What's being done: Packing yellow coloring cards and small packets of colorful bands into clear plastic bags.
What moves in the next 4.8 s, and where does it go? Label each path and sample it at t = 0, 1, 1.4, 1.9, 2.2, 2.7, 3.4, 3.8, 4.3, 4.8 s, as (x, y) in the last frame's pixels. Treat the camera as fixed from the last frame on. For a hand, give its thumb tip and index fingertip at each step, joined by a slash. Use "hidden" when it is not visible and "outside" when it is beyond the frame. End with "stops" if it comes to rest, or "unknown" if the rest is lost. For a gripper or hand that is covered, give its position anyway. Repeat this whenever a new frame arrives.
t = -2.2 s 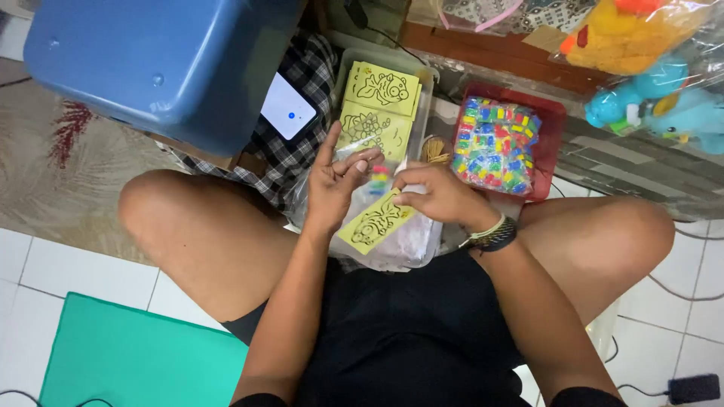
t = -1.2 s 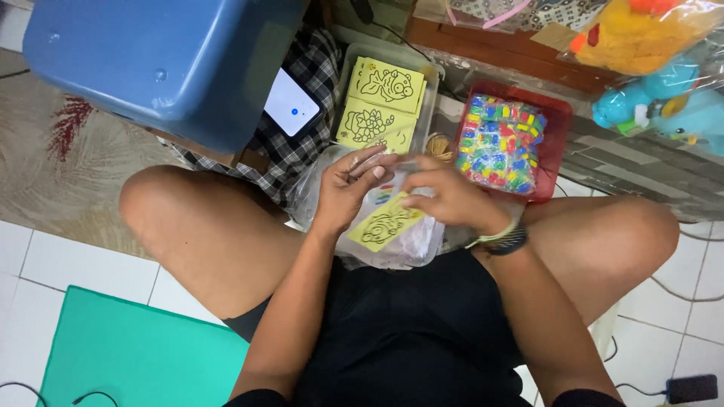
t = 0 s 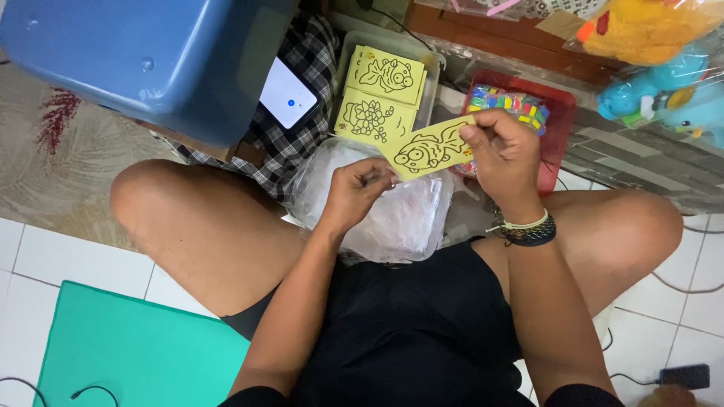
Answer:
yellow fish coloring card: (430, 149) (438, 138) (420, 155) (440, 199) (399, 239) (407, 188) (448, 140) (446, 137) (416, 167) (414, 171)
clear plastic bag: (385, 188) (386, 193) (388, 198) (388, 194) (392, 208) (409, 210) (390, 183) (405, 189) (406, 203) (407, 205)
small packet of colorful bands: hidden (373, 208) (378, 207) (387, 207) (398, 211) (415, 216) hidden hidden hidden hidden
left hand: (395, 180)/(396, 172) (395, 179)/(395, 166) (398, 181)/(396, 175) (392, 178)/(389, 154) (401, 209)/(407, 163) (400, 188)/(406, 174) (393, 173)/(398, 161) (404, 186)/(408, 168) (408, 183)/(408, 176) (406, 183)/(405, 176)
right hand: (463, 124)/(464, 129) (476, 114)/(474, 123) (449, 131)/(453, 137) (458, 169)/(459, 172) (403, 202)/(401, 206) (424, 160)/(433, 168) (486, 119)/(490, 126) (483, 114)/(484, 128) (439, 145)/(441, 148) (437, 149)/(428, 139)

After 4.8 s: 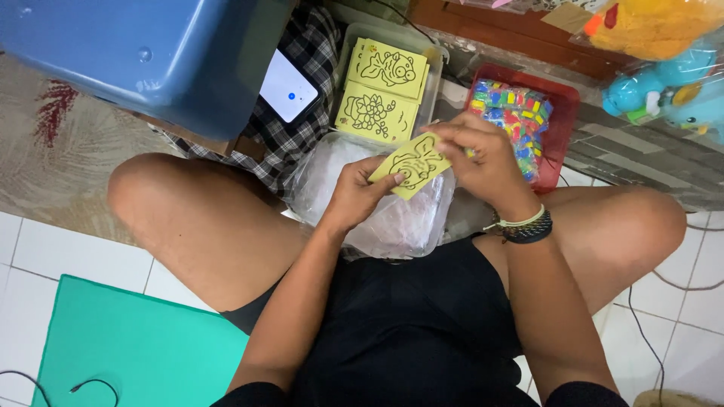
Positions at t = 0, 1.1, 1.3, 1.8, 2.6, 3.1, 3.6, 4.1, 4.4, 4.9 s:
yellow fish coloring card: (412, 165) (419, 148) (417, 154) (411, 163) (408, 165) (424, 145) (399, 215) (483, 116) (482, 108) (438, 141)
clear plastic bag: (405, 200) (397, 191) (396, 194) (402, 202) (402, 205) (400, 198) (381, 158) (392, 177) (397, 188) (402, 189)
small packet of colorful bands: hidden hidden hidden hidden hidden (400, 208) (395, 202) (389, 195) hidden hidden
left hand: (404, 178)/(403, 171) (403, 180)/(404, 157) (402, 181)/(403, 167) (403, 182)/(403, 163) (398, 177)/(397, 154) (405, 185)/(400, 154) (382, 156)/(381, 137) (399, 175)/(402, 166) (403, 182)/(407, 171) (406, 182)/(407, 169)
right hand: (436, 143)/(426, 132) (453, 125)/(450, 129) (453, 124)/(448, 129) (437, 136)/(434, 142) (413, 160)/(411, 141) (446, 125)/(445, 120) (404, 200)/(401, 197) (521, 109)/(532, 105) (520, 104)/(526, 98) (468, 122)/(470, 124)

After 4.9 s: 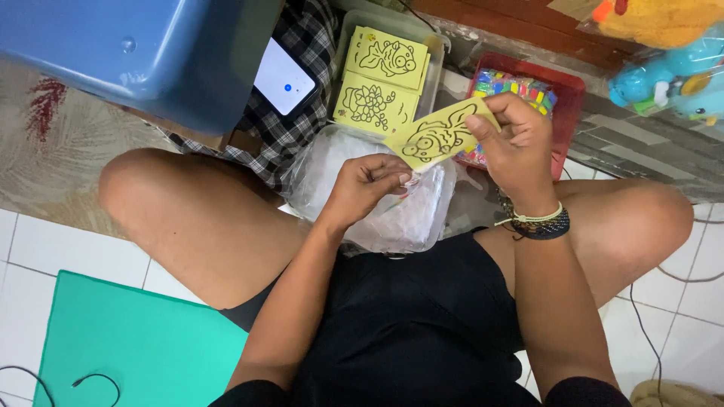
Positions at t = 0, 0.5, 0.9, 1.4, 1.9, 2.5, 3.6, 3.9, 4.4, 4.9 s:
yellow fish coloring card: (439, 136) (432, 146) (437, 147) (408, 174) (391, 194) (400, 175) (386, 172) (384, 169) (456, 146) outside
clear plastic bag: (404, 184) (405, 187) (404, 194) (405, 191) (392, 192) (403, 164) (386, 172) (384, 169) (456, 146) outside
small packet of colorful bands: hidden hidden (395, 208) (399, 213) (399, 213) (409, 193) (400, 184) (396, 185) (532, 237) (702, 303)
left hand: (407, 178)/(408, 165) (407, 180)/(407, 172) (405, 180)/(409, 171) (404, 180)/(403, 177) (400, 175)/(401, 162) (394, 166)/(364, 110) (374, 157)/(369, 157) (373, 159)/(370, 163) (363, 160)/(368, 155) (360, 205)/(365, 179)
right hand: (469, 115)/(471, 117) (457, 125)/(456, 128) (466, 121)/(462, 123) (422, 149)/(418, 132) (404, 179)/(401, 160) (427, 128)/(436, 120) (401, 155)/(402, 145) (404, 151)/(408, 144) (452, 122)/(451, 115) outside

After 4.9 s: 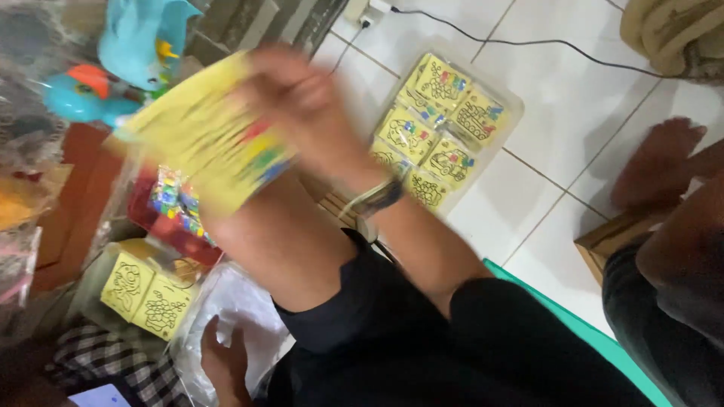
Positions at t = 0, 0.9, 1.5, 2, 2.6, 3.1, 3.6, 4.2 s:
yellow fish coloring card: (206, 136) (429, 97) (417, 92) (391, 96) hidden hidden hidden hidden
clear plastic bag: (206, 138) (429, 97) (417, 92) (391, 96) hidden hidden hidden hidden
clear plastic bag: hidden hidden hidden hidden hidden (194, 338) (196, 338) (102, 374)
left hand: (238, 330)/(216, 319) (238, 343)/(218, 330) (237, 344)/(217, 332) (210, 324)/(189, 320) (213, 316)/(190, 317) (189, 335)/(187, 336) (162, 361)/(164, 365) outside
right hand: (244, 101)/(241, 71) (433, 105)/(440, 85) (419, 127)/(420, 96) (392, 131)/(389, 118) (86, 286)/(60, 294) (175, 358)/(127, 355) (179, 331)/(174, 333) (97, 379)/(119, 356)

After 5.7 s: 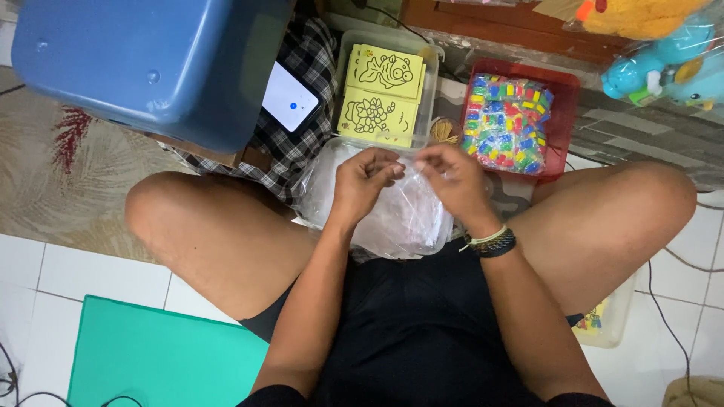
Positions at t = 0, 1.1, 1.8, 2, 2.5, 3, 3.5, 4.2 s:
clear plastic bag: (407, 187) (395, 163) (405, 180) (410, 174) (417, 140) (443, 59) (435, 42) (439, 60)
thin wooden stick: hidden hidden hidden hidden hidden outside outside (442, 23)
left hand: (399, 170)/(396, 158) (383, 155)/(380, 144) (396, 185)/(393, 175) (402, 186)/(400, 174) (415, 141)/(409, 128) (429, 59)/(437, 41) (424, 45)/(427, 33) (433, 57)/(435, 45)
right hand: (410, 165)/(411, 155) (443, 154)/(440, 152) (428, 160)/(430, 163) (430, 159)/(436, 159) (511, 111)/(511, 110) outside outside (454, 5)/(456, 10)

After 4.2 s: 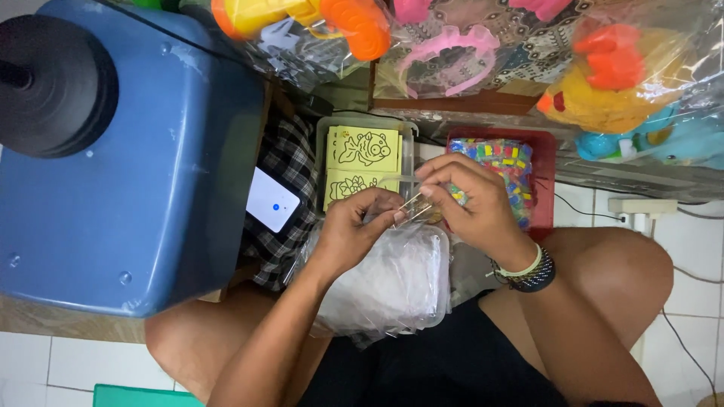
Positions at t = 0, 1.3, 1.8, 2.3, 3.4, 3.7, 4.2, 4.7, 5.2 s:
clear plastic bag: (409, 210) (419, 216) (386, 175) (381, 186) (392, 177) (393, 169) (393, 171) (395, 214) (397, 214)
thin wooden stick: (411, 200) (410, 227) (375, 191) hidden (369, 184) (374, 181) (378, 175) (390, 197) (403, 221)
yellow fish coloring card: (364, 148) (364, 148) (364, 148) (364, 148) (364, 148) (395, 150) (479, 154) (470, 176) (462, 170)
left hand: (404, 216)/(405, 205) (414, 237)/(415, 223) (383, 202)/(381, 185) (365, 205)/(368, 186) (376, 194)/(380, 179) (377, 194)/(382, 179) (386, 188)/(384, 173) (397, 225)/(401, 214) (403, 230)/(407, 226)
right hand: (420, 186)/(423, 189) (419, 232)/(415, 222) (446, 206)/(440, 200) (387, 187)/(376, 181) (376, 180)/(376, 179) (417, 182)/(415, 179) (514, 148)/(506, 138) (530, 177)/(555, 165) (514, 169)/(536, 161)

